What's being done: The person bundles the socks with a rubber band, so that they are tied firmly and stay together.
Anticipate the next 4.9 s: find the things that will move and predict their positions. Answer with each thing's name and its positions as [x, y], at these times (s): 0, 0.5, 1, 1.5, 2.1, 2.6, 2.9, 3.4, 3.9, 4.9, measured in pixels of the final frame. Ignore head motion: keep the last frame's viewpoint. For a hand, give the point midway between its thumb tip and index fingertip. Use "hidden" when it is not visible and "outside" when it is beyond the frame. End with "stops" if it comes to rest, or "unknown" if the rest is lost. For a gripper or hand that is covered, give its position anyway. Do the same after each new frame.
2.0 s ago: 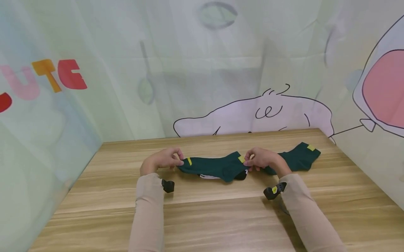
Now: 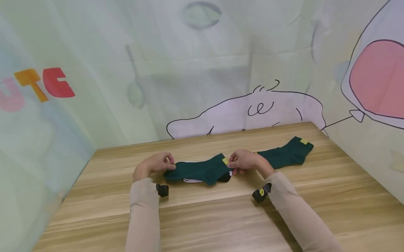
left hand: [167, 165] [172, 161] [177, 159] [185, 159] [198, 157] [205, 157] [213, 155] [224, 153] [234, 155] [246, 159]
right hand: [222, 166] [223, 164] [225, 161] [236, 151] [243, 146] [251, 144] [255, 142] [261, 141] [267, 138] [275, 136]

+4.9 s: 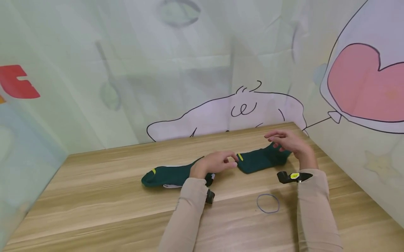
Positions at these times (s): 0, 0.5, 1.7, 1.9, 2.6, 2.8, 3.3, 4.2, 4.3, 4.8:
dark green sock with yellow marks: [264, 158] [264, 158] [257, 160] [256, 161] [252, 161] [251, 162] [251, 163] [251, 161] [250, 160] [249, 157]
left hand: [229, 162] [231, 160] [228, 169] [226, 169] [222, 166] [221, 164] [220, 166] [219, 163] [219, 162] [217, 159]
right hand: [258, 137] [261, 137] [266, 140] [268, 142] [270, 147] [270, 148] [270, 151] [271, 149] stops

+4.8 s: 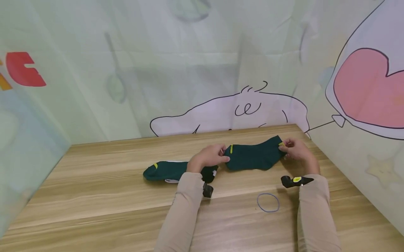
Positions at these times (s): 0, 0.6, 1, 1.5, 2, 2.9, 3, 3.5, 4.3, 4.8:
dark green sock with yellow marks: [254, 156] [251, 155] [249, 154] [247, 153] [244, 152] [240, 153] [239, 153] [235, 153] [233, 154] [227, 154]
left hand: [220, 157] [215, 154] [212, 152] [210, 150] [208, 150] [203, 151] [203, 151] [198, 152] [197, 151] [189, 153]
right hand: [272, 147] [269, 146] [267, 144] [267, 142] [264, 141] [260, 140] [260, 140] [256, 139] [251, 139] [248, 138]

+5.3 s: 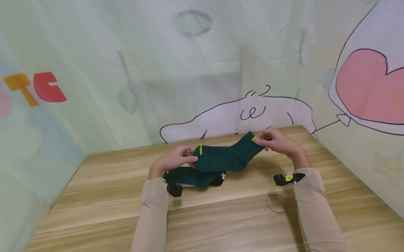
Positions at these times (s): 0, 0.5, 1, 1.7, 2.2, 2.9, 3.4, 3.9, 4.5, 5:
dark green sock with yellow marks: [227, 157] [220, 157] [215, 155] [207, 155] [201, 157] [196, 159] [193, 162] [191, 166] [188, 170] [188, 174]
left hand: [189, 158] [181, 156] [175, 155] [166, 153] [160, 154] [155, 157] [152, 158] [150, 162] [148, 165] [146, 173]
right hand: [248, 142] [243, 143] [238, 142] [231, 144] [227, 146] [221, 149] [218, 151] [215, 154] [213, 156] [210, 158]

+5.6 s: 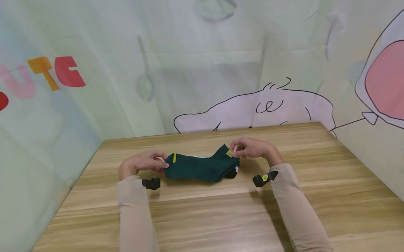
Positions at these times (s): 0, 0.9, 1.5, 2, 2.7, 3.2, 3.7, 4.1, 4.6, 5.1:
left hand: [161, 164] [162, 166] [163, 167] [163, 166] [165, 163] [168, 155] [173, 151] [177, 150] [186, 148] [199, 153]
right hand: [224, 154] [226, 156] [225, 157] [224, 156] [225, 161] [225, 161] [222, 162] [222, 162] [223, 161] [220, 159]

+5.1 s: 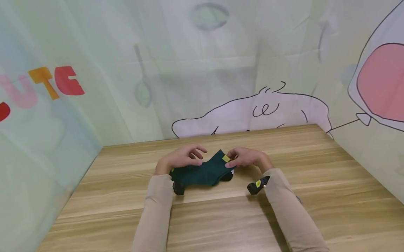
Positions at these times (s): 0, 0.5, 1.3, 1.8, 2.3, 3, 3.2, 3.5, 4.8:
black and white socks: [227, 177] [227, 178] [227, 178] [226, 179] [226, 178] [225, 177] [225, 176] [225, 177] [219, 173]

